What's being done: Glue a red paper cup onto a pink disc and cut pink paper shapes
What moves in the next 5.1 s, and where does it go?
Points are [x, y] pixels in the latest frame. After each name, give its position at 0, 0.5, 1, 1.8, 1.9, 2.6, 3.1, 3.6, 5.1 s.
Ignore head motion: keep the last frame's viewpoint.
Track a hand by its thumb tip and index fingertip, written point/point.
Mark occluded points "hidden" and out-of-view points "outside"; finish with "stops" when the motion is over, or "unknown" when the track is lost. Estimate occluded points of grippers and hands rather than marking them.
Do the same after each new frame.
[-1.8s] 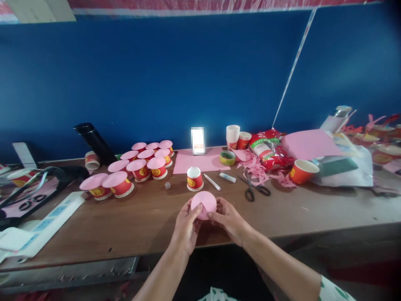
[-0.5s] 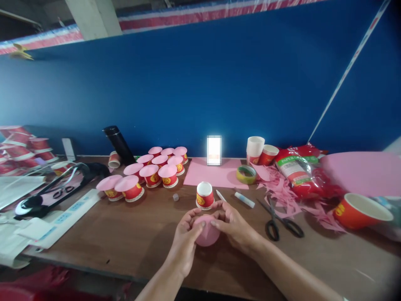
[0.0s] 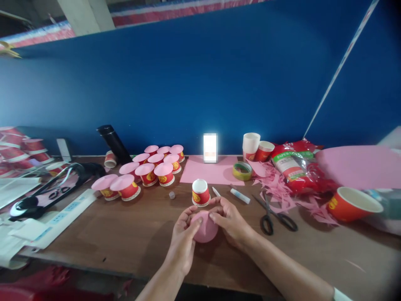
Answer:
pink paper disc: [204, 227] [205, 225] [206, 222] [225, 213] [225, 214] [223, 217] [223, 218] [225, 224] [225, 230]
black-handled scissors: [271, 214] [271, 214] [271, 214] [271, 214] [271, 214] [275, 227] [258, 229] [256, 242] [251, 242]
left hand: [201, 216]/[196, 208] [202, 215]/[197, 208] [203, 214]/[204, 207] [224, 209]/[226, 207] [224, 210]/[227, 208] [222, 212]/[225, 210] [222, 211]/[226, 210] [227, 217]/[229, 220] [229, 223]/[233, 226]
right hand: [210, 214]/[211, 204] [209, 217]/[210, 205] [212, 215]/[212, 201] [268, 201]/[269, 203] [275, 214]/[278, 213] [291, 242]/[281, 227] [256, 239]/[250, 223] [250, 248]/[244, 240] [248, 249]/[245, 249]

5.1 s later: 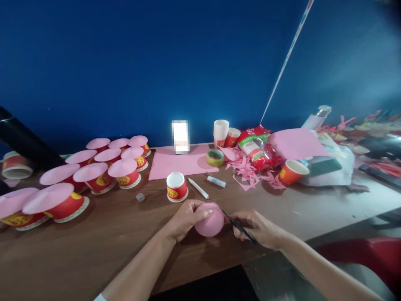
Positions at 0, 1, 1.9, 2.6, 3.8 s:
pink paper disc: [209, 220] [209, 220] [208, 220] [208, 219] [186, 244]
black-handled scissors: [234, 223] [238, 225] [242, 227] [253, 207] [265, 202]
left hand: [213, 212]/[216, 213] [213, 213]/[212, 218] [213, 214]/[214, 215] [212, 212]/[212, 212] [181, 243]/[182, 237]
right hand: [233, 230]/[229, 231] [237, 233]/[229, 229] [240, 234]/[230, 228] [255, 215]/[256, 206] [250, 226]/[242, 210]

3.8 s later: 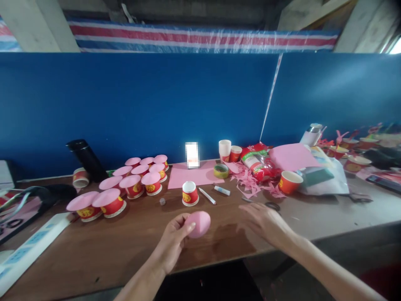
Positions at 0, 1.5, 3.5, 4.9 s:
pink paper disc: [198, 224] [187, 183] [185, 187] [190, 185]
left hand: [195, 222]/[195, 221] [184, 176]/[182, 178] [189, 202]/[183, 189] unknown
right hand: [247, 220]/[240, 209] [195, 179]/[197, 174] [189, 201]/[180, 188] [198, 201]/[193, 187]

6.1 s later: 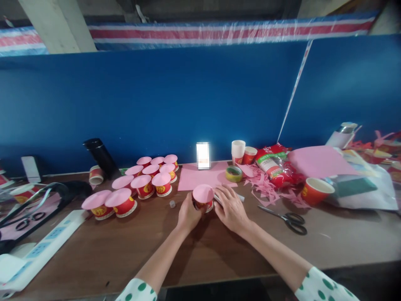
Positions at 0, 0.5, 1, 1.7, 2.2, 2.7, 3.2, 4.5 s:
pink paper disc: [203, 193] [201, 195] [201, 197] [200, 199] [200, 199] [200, 199] [201, 199] [142, 200]
red paper cup with white base: [202, 205] [201, 207] [201, 209] [201, 211] [201, 212] [200, 211] [201, 211] [146, 211]
left hand: [204, 206]/[197, 195] [205, 208]/[195, 195] [203, 210]/[197, 195] [202, 212]/[198, 196] [203, 212]/[197, 196] [202, 213]/[197, 195] [204, 211]/[197, 196] [148, 210]/[136, 203]
right hand: [218, 202]/[212, 190] [216, 203]/[209, 189] [212, 199]/[203, 189] [210, 197]/[201, 189] [213, 196]/[203, 189] [215, 200]/[205, 193] [217, 200]/[208, 193] [216, 207]/[210, 197]

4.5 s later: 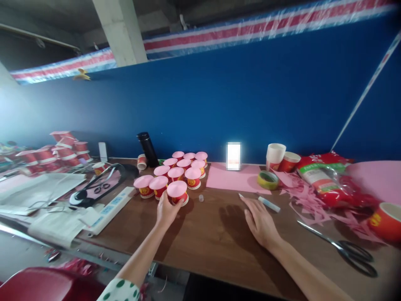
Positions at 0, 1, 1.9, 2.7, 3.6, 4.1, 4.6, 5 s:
glue stick: [269, 204] [269, 204] [269, 204] [269, 204] [269, 204] [269, 204] [267, 199] [257, 194]
small translucent cap: [201, 198] [201, 198] [201, 198] [201, 198] [221, 193] [232, 190] [235, 193] [241, 193]
left hand: [181, 198]/[172, 189] [143, 194]/[137, 188] [145, 195]/[142, 187] [175, 205]/[181, 203] [223, 204]/[225, 202] [234, 188]/[233, 186] [235, 189]/[235, 189] [241, 192]/[239, 190]
right hand: [247, 210]/[241, 198] [245, 211]/[241, 199] [246, 211]/[241, 199] [245, 211]/[242, 200] [238, 222]/[234, 217] [252, 207]/[252, 206] [266, 200]/[269, 196] [258, 197]/[255, 194]

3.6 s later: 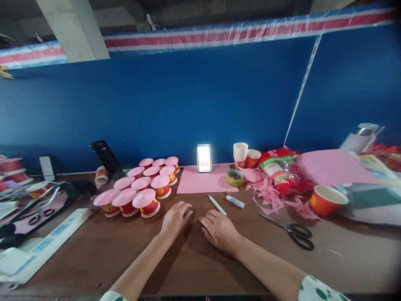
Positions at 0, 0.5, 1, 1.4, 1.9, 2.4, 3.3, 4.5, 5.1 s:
glue stick: [236, 201] [236, 201] [232, 199] [221, 197] [218, 199] [217, 201] [241, 189] stops
small translucent cap: [189, 199] [201, 194] [203, 196] [207, 196] [208, 198] [210, 200] hidden [237, 189] [237, 189]
white pen: [217, 205] [217, 205] [217, 205] [217, 205] [217, 205] [217, 205] [217, 205] [208, 195] [211, 196]
left hand: [191, 211]/[193, 208] [200, 192]/[201, 190] [202, 194]/[203, 193] [206, 196]/[205, 194] [208, 198]/[207, 196] [210, 199]/[209, 199] [199, 192]/[199, 191] [202, 200]/[205, 198] [204, 200]/[208, 198]
right hand: [203, 228]/[200, 223] [219, 208]/[220, 208] [232, 199]/[234, 195] [221, 198]/[219, 195] [220, 202]/[218, 197] [219, 204]/[216, 198] [243, 191]/[242, 185] [229, 195]/[225, 193] [227, 194]/[224, 192]

